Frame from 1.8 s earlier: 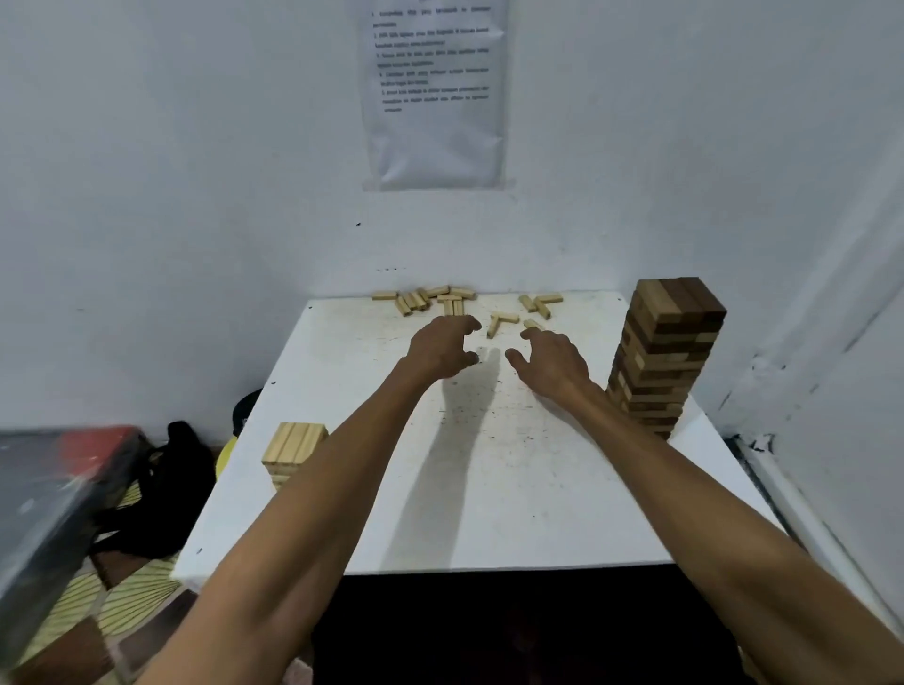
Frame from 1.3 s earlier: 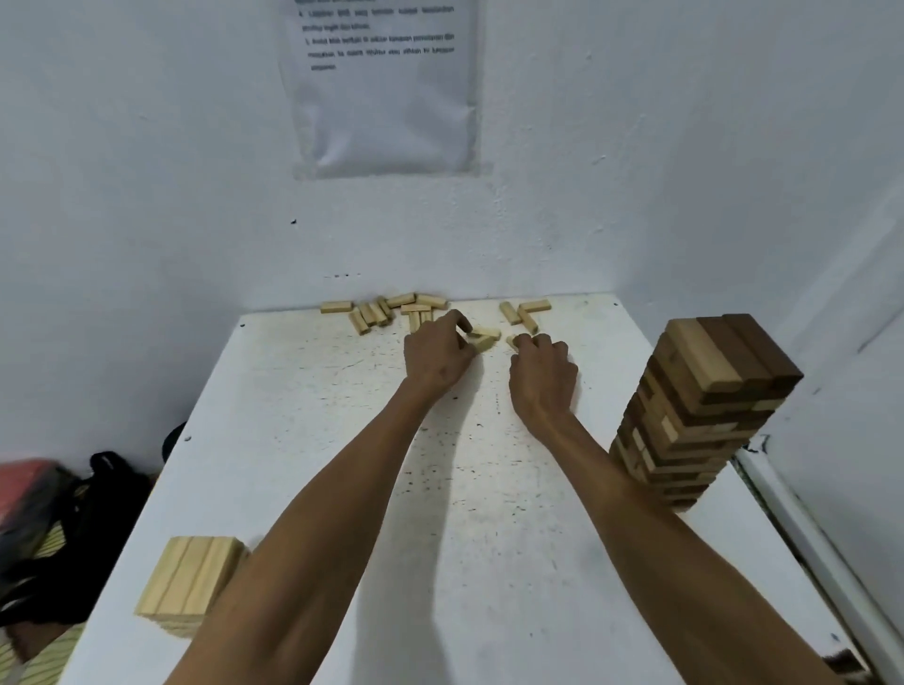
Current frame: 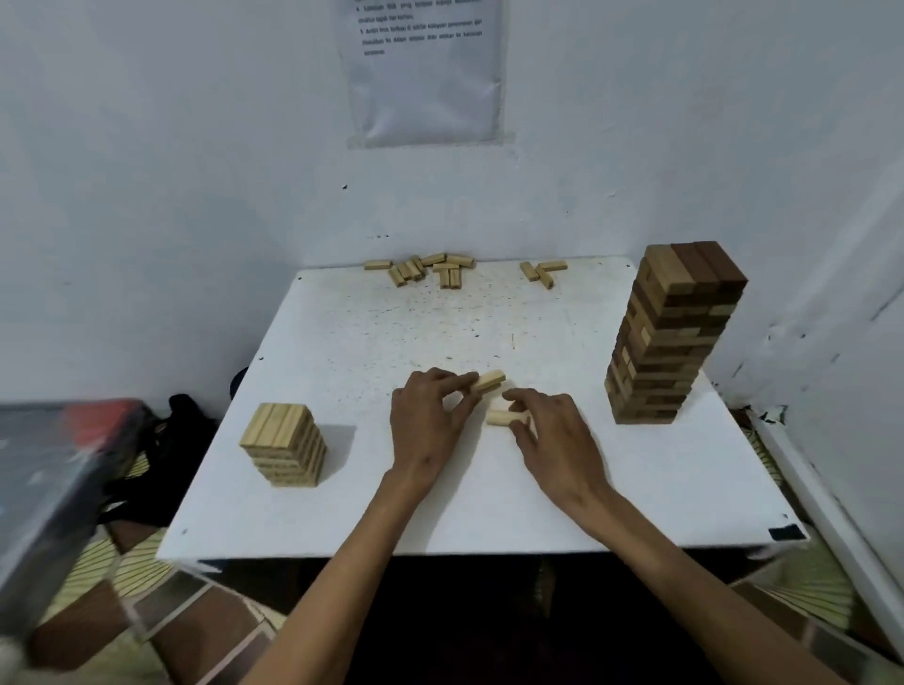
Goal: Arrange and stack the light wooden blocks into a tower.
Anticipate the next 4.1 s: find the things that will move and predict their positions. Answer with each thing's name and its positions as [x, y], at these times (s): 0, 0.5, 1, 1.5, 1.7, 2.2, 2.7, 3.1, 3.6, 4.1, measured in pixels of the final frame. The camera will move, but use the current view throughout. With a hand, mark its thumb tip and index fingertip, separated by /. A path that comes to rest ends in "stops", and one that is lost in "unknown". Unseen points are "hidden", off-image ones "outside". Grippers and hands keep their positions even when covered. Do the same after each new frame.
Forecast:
pair of light wooden blocks: [487, 383] [462, 425] [453, 426] [461, 423] [463, 422] [461, 423] [462, 423] [467, 424] [447, 399] [354, 401]
light wooden block: [506, 418] [484, 445] [475, 441] [468, 437] [469, 436] [467, 438] [466, 439] [469, 439] [448, 415] [354, 419]
left hand: [476, 389]/[475, 375] [446, 427]/[448, 419] [434, 447]/[424, 402] [464, 445]/[452, 422] [460, 448]/[449, 426] [461, 448]/[444, 423] [464, 451]/[452, 405] [461, 451]/[454, 431] [439, 431]/[432, 404] [338, 432]/[347, 397]
right hand: [519, 421]/[508, 395] [503, 452]/[488, 442] [486, 446]/[478, 404] [479, 440]/[460, 408] [479, 439]/[462, 409] [478, 440]/[463, 408] [479, 439]/[463, 409] [479, 448]/[467, 413] [466, 422]/[461, 395] [374, 426]/[375, 397]

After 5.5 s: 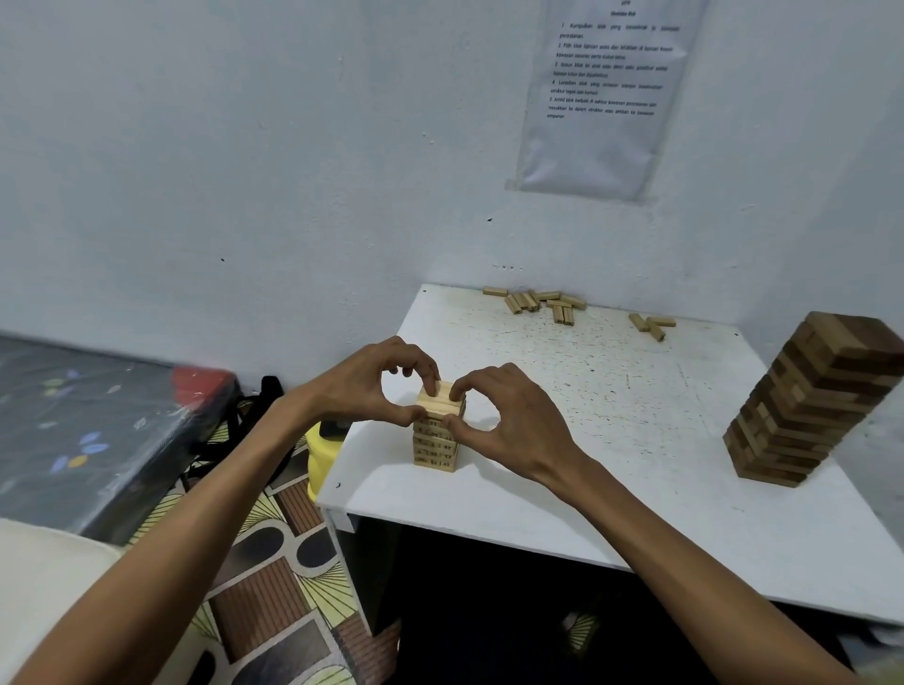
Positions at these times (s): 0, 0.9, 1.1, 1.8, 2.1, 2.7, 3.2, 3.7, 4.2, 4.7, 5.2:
pair of light wooden blocks: [564, 315] [564, 315] [564, 315] [564, 315] [564, 315] [564, 315] [564, 314] [564, 320] [592, 373] [598, 465] [596, 470]
light wooden block: hidden hidden hidden hidden hidden [556, 295] [539, 298] [552, 323] [568, 352] [587, 433] [584, 446]
left hand: [420, 412]/[435, 390] [419, 415]/[436, 385] [421, 416]/[436, 370] [447, 352]/[453, 332] [512, 343]/[513, 321] [560, 334]/[553, 315] [539, 300]/[534, 300] [528, 297]/[529, 305] [561, 355]/[558, 358] [563, 440]/[569, 437] [577, 463]/[567, 434]
right hand: [449, 419]/[457, 399] [448, 423]/[455, 397] [448, 424]/[456, 379] [496, 383]/[498, 361] [546, 373]/[547, 343] [596, 340]/[599, 324] [563, 313]/[569, 307] [573, 323]/[574, 318] [601, 384]/[601, 369] [620, 482]/[611, 455] [612, 484]/[608, 451]

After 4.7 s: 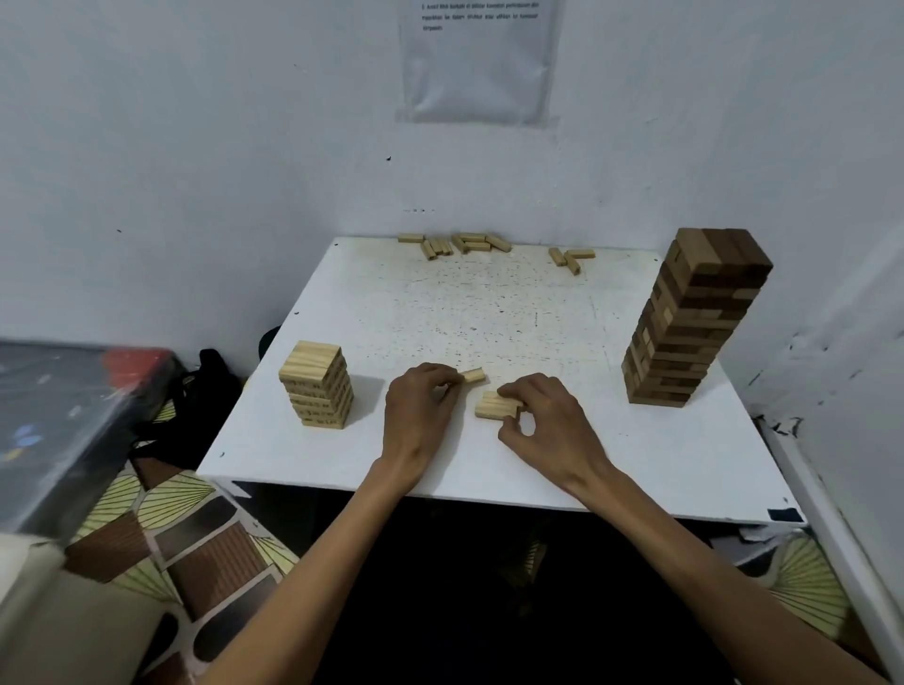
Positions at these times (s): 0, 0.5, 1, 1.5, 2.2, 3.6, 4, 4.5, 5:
pair of light wooden blocks: [496, 407] [492, 412] [490, 408] [497, 406] [495, 402] [392, 347] [329, 346] [317, 354] [317, 352]
light wooden block: [473, 377] [471, 390] [475, 393] [476, 405] [475, 401] [371, 347] [310, 344] [296, 352] [296, 351]
left hand: [455, 386]/[462, 382] [467, 408]/[460, 380] [482, 421]/[476, 380] [472, 412]/[472, 389] [483, 420]/[486, 380] [370, 360]/[376, 343] [305, 360]/[321, 319] [290, 369]/[304, 320] [288, 370]/[303, 321]
right hand: [509, 421]/[503, 395] [500, 425]/[498, 392] [500, 420]/[498, 378] [512, 407]/[500, 374] [496, 421]/[494, 383] [386, 365]/[393, 342] [321, 366]/[328, 339] [305, 377]/[313, 329] [303, 376]/[309, 330]

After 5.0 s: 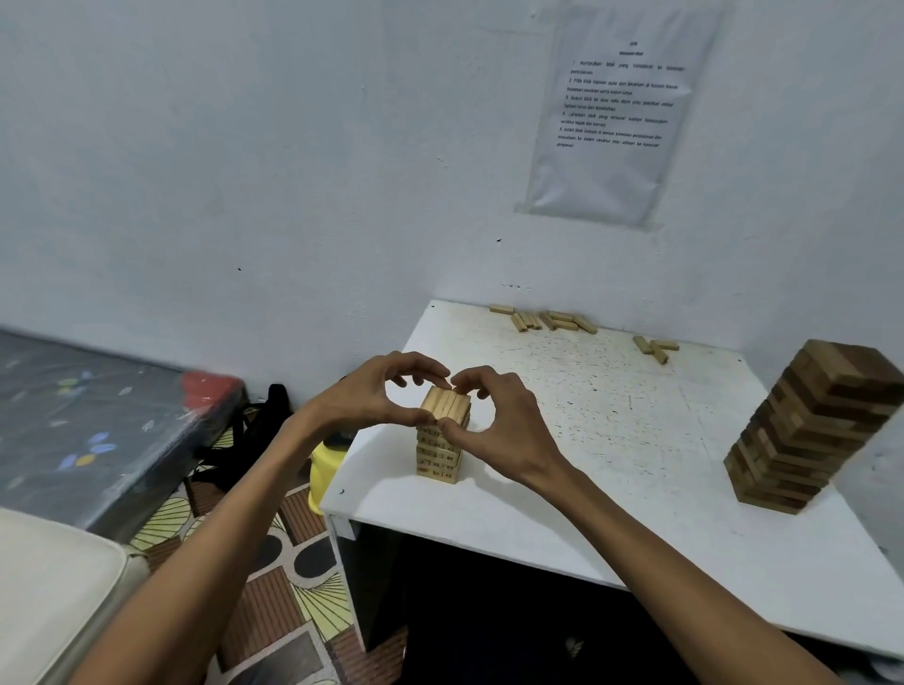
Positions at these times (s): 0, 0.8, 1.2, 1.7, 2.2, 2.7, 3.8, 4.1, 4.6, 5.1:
pair of light wooden blocks: [651, 349] [651, 349] [651, 349] [651, 349] [651, 349] [645, 343] [631, 416] [619, 476] [605, 479] [600, 479]
light wooden block: [585, 323] [585, 323] [585, 323] [585, 323] [585, 323] hidden [591, 403] [579, 453] [572, 452] [590, 463]
left hand: [430, 419]/[444, 375] [430, 396]/[442, 367] [464, 360]/[475, 346] [555, 368]/[555, 342] [610, 354]/[605, 333] [584, 334]/[591, 324] [588, 405]/[592, 400] [578, 458]/[580, 453] [553, 453]/[565, 449] [592, 492]/[588, 451]
right hand: [444, 427]/[455, 384] [444, 430]/[462, 374] [487, 396]/[496, 355] [598, 383]/[601, 358] [639, 365]/[653, 352] [643, 350]/[651, 348] [633, 423]/[642, 409] [622, 484]/[626, 469] [610, 491]/[608, 460] [608, 491]/[608, 456]

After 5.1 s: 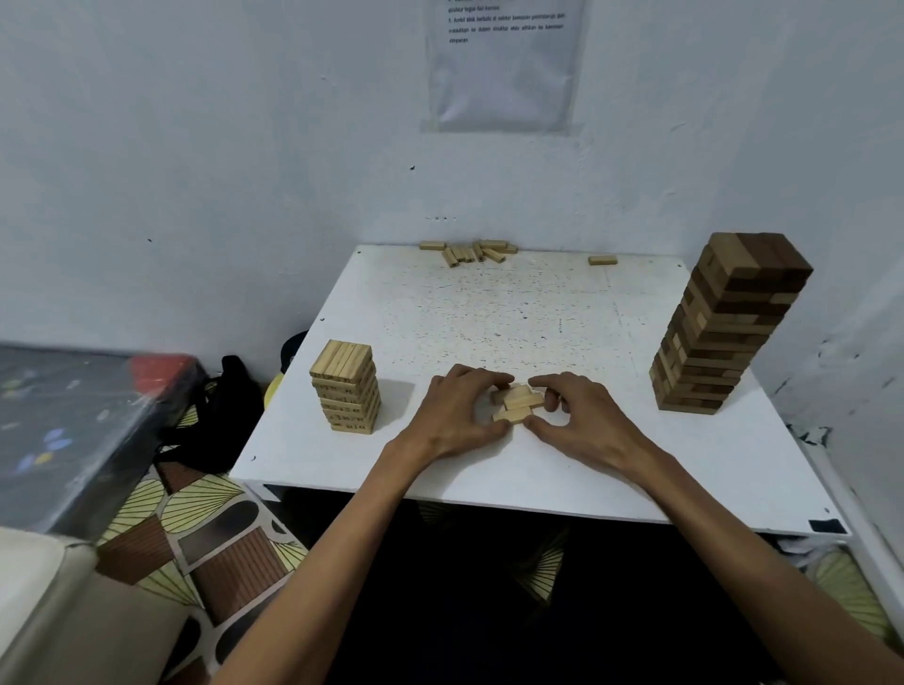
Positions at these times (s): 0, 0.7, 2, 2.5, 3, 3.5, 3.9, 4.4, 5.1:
pair of light wooden blocks: [520, 407] [517, 406] [457, 349] [353, 349] [339, 359] stops
light wooden block: [508, 393] [515, 392] [456, 333] [358, 335] [344, 344] stops
left hand: [508, 422]/[509, 381] [504, 414]/[505, 392] [441, 358]/[449, 330] [335, 357]/[350, 331] [322, 370]/[336, 343] [315, 370]/[329, 341] [318, 368]/[332, 339] [319, 368]/[330, 339] [318, 373]/[329, 329]
right hand: [527, 418]/[529, 383] [533, 419]/[520, 395] [471, 362]/[470, 334] [357, 364]/[366, 341] [344, 375]/[350, 346] stops

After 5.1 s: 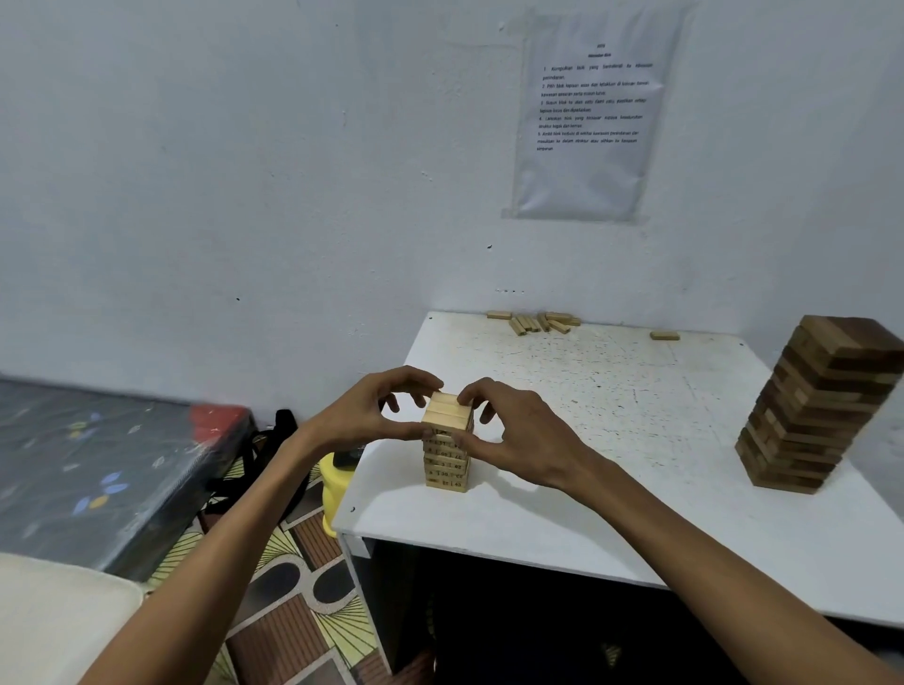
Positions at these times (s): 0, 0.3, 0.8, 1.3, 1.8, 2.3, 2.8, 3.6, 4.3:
left hand: [427, 427]/[437, 387] [429, 426]/[437, 389] [432, 442]/[436, 382] [435, 440]/[441, 396] [423, 385]/[435, 379] [393, 362]/[432, 365] [402, 375]/[441, 369] [395, 376]/[435, 378] [431, 439]/[430, 381]
right hand: [455, 435]/[462, 402] [454, 434]/[462, 398] [454, 446]/[468, 376] [453, 447]/[468, 380] [460, 417]/[475, 379] [509, 379]/[477, 373] [493, 380]/[473, 364] [491, 386]/[472, 374] [456, 440]/[474, 383]

